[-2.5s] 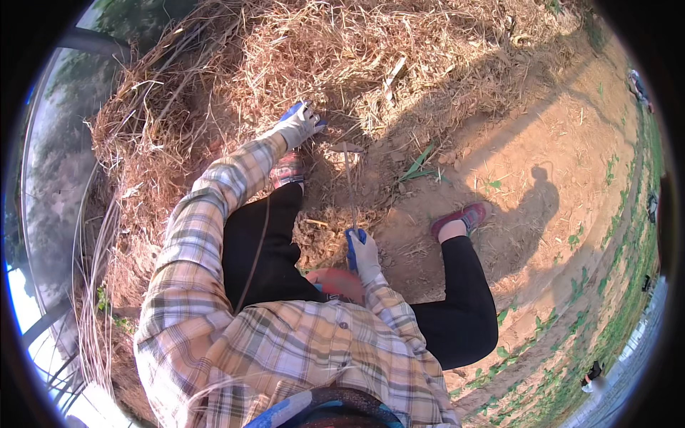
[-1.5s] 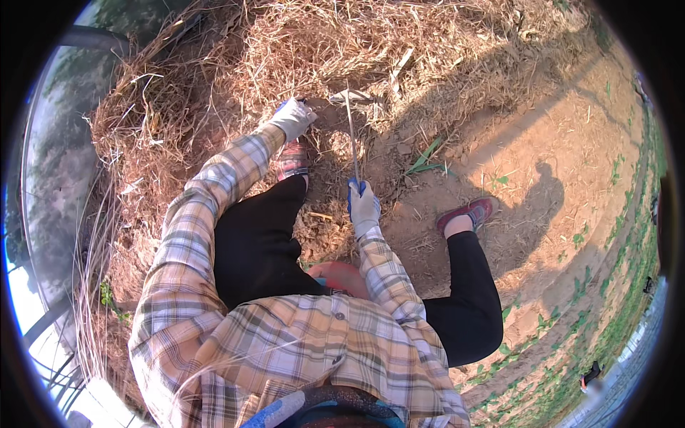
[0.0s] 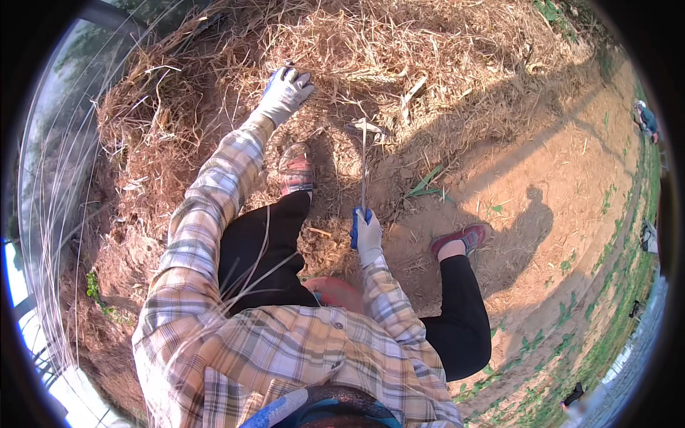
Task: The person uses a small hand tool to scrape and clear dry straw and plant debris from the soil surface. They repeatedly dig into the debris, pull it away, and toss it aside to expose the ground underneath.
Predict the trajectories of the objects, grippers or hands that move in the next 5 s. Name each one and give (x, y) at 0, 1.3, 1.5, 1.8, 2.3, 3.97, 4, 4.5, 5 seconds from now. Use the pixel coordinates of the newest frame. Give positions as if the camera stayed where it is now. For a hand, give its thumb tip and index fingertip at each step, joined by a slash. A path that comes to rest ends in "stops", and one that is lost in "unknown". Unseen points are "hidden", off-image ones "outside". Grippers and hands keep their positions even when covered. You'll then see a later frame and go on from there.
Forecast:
small hand hoe: (364, 174) (332, 127) (323, 165) (351, 131) (303, 148) (523, 330) stops
bunch of dry straw: (300, 62) (305, 57) (299, 63) (275, 67) (161, 95) hidden hidden hidden hidden
left hand: (305, 97)/(312, 85) (309, 85)/(325, 74) (310, 90)/(312, 80) (284, 91)/(286, 89) (159, 120)/(158, 111) (388, 182)/(386, 145) (407, 200)/(403, 158) (449, 275)/(460, 239) (450, 282)/(456, 255)
right hand: (358, 211)/(356, 217) (325, 164)/(335, 166) (322, 198)/(330, 198) (343, 162)/(346, 167) (323, 196)/(319, 193) (518, 342)/(523, 329) (518, 342)/(523, 326) (518, 335)/(521, 318) (518, 339)/(521, 321)

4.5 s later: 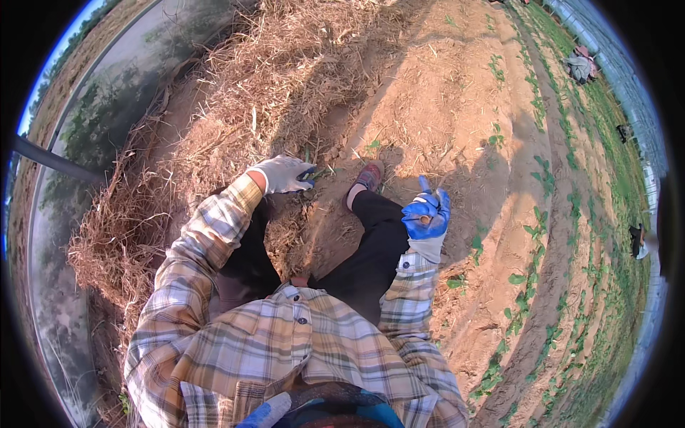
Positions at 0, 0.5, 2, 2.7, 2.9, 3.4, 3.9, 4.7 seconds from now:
small hand hoe: (438, 186) (436, 186) (384, 138) (383, 134) (382, 134) (380, 136) stops
bunch of dry straw: hidden hidden (278, 110) (279, 113) (289, 118) (309, 138) (281, 116) (281, 130)
left hand: (310, 189)/(309, 167) (324, 197)/(320, 180) (286, 127)/(283, 115) (290, 128)/(285, 123) (298, 135)/(293, 130) (319, 162)/(318, 155) (290, 131)/(285, 112) (295, 160)/(289, 138)
right hand: (441, 193)/(423, 177) (440, 192)/(424, 177) (384, 161)/(377, 157) (381, 162)/(369, 163) (379, 161)/(366, 162) stops

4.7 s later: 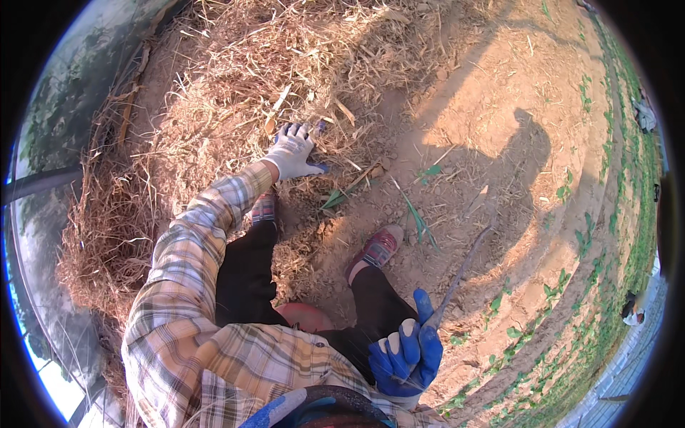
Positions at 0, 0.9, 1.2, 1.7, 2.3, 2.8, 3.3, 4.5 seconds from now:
small hand hoe: (459, 276) (450, 279) (446, 279) (447, 274) (459, 270) (458, 269) (462, 269) (476, 259)
bunch of dry straw: (303, 120) (190, 125) (91, 175) hidden hidden hidden hidden hidden
bunch of dry straw: hidden hidden hidden (275, 92) (294, 107) (316, 121) (253, 84) hidden
left hand: (318, 170)/(313, 130) (197, 157)/(186, 141) (103, 196)/(79, 196) (296, 132)/(282, 100) (295, 129)/(289, 120) (324, 144)/(314, 126) (272, 106)/(265, 91) (383, 142)/(383, 118)
right hand: (434, 336)/(422, 298) (430, 337)/(412, 298) (426, 334)/(410, 299) (429, 333)/(413, 302) (436, 330)/(422, 294) (433, 322)/(420, 291) (436, 325)/(423, 293) (449, 312)/(434, 284)

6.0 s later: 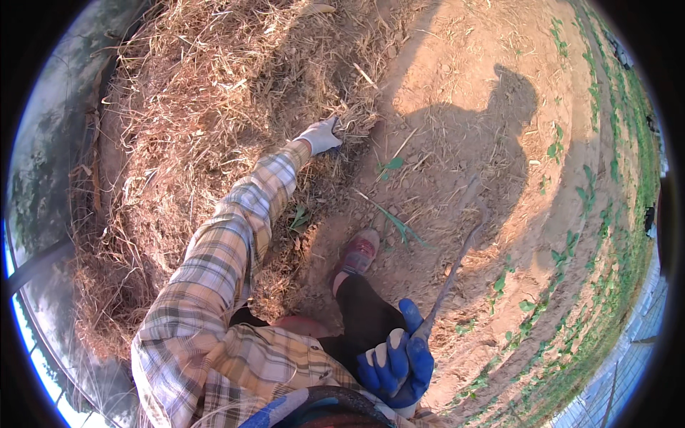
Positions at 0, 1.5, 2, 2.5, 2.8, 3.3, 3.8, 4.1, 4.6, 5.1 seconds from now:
small hand hoe: (452, 276) (416, 340) (442, 256) (444, 244) (443, 250) (447, 245) (444, 268) (426, 326) (422, 339) (415, 322)
bunch of dry straw: (348, 118) hidden (243, 37) (256, 47) (283, 94) (279, 42) (278, 67) (212, 97) (92, 194) (79, 275)
left hand: (340, 142)/(334, 119) (235, 138)/(234, 89) (257, 80)/(273, 35) (269, 81)/(277, 65) (291, 133)/(308, 115) (307, 70)/(289, 29) (297, 98)/(288, 81) (232, 114)/(223, 97) (100, 204)/(89, 209) (184, 150)/(166, 118)
right hand: (420, 338)/(403, 303) (407, 361)/(391, 325) (417, 316)/(399, 285) (412, 308)/(399, 272) (408, 312)/(397, 277) (417, 306)/(406, 274) (411, 333)/(402, 299) (412, 356)/(392, 326) (410, 360)/(395, 326) (401, 351)/(385, 313)

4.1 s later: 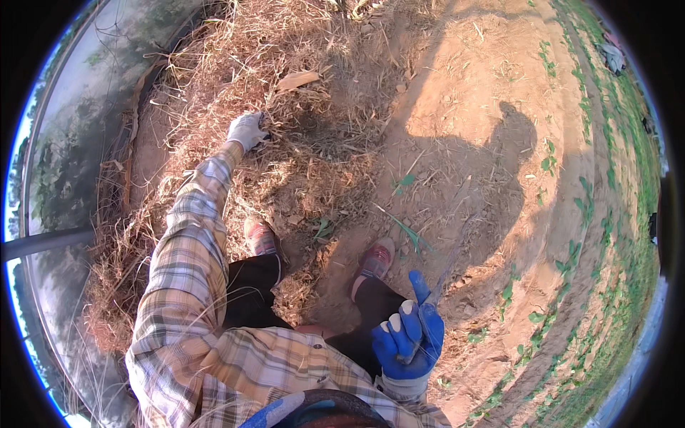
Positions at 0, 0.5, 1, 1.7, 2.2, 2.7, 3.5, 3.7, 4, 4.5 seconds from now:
small hand hoe: (443, 280) (442, 290) (434, 275) (436, 244) (438, 262) (439, 257) (454, 238) (449, 233) (452, 233) (450, 226)
bunch of dry straw: (262, 109) (123, 188) (102, 253) hidden hidden hidden hidden hidden hidden hidden
bunch of dry straw: hidden hidden hidden hidden hidden (328, 127) (337, 115) (350, 140) (305, 88) (314, 94)
left hand: (267, 133)/(259, 117) (127, 201)/(115, 204) (226, 156)/(213, 126) (257, 133)/(267, 116) (116, 167)/(105, 148) (331, 175)/(342, 143) (340, 140)/(349, 122) (351, 171)/(357, 143) (320, 118)/(301, 83) (322, 120)/(313, 105)
right hand: (434, 310)/(414, 284) (432, 315)/(418, 280) (424, 306)/(408, 271) (416, 297)/(405, 266) (416, 308)/(401, 276) (417, 299)/(404, 275) (430, 289)/(416, 269) (428, 281)/(415, 261) (430, 281)/(416, 263) (427, 278)/(415, 252)

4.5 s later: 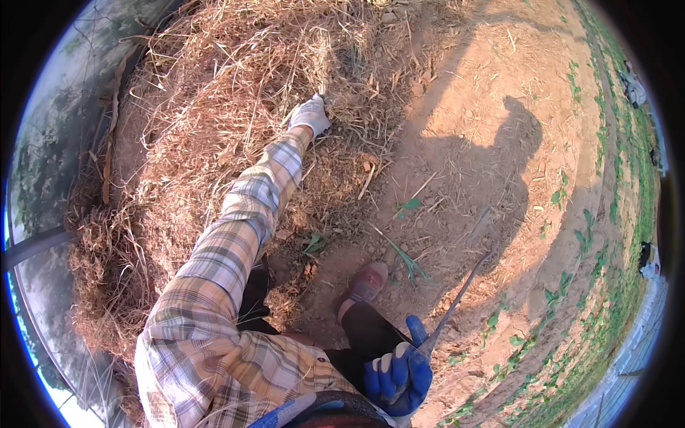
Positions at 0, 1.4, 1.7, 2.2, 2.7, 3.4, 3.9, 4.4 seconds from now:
small hand hoe: (456, 302) (442, 363) (442, 357) (447, 359) (460, 366) (469, 361) (471, 274) (464, 199)
bunch of dry straw: (319, 91) (112, 166) (78, 234) (78, 272) hidden hidden hidden hidden
bunch of dry straw: hidden hidden hidden hidden hidden hidden (343, 78) (353, 69)
left hand: (325, 120)/(316, 101) (114, 185)/(106, 168) (89, 237)/(73, 228) (227, 229)/(222, 185) (227, 246)/(222, 215) (264, 250)/(270, 217) (327, 110)/(354, 93) (345, 90)/(360, 82)
right hand: (421, 357)/(414, 321) (416, 392)/(412, 356) (423, 385)/(420, 350) (426, 383)/(422, 353) (437, 380)/(439, 353) (451, 381)/(442, 360) (448, 311)/(431, 284) (457, 227)/(436, 211)

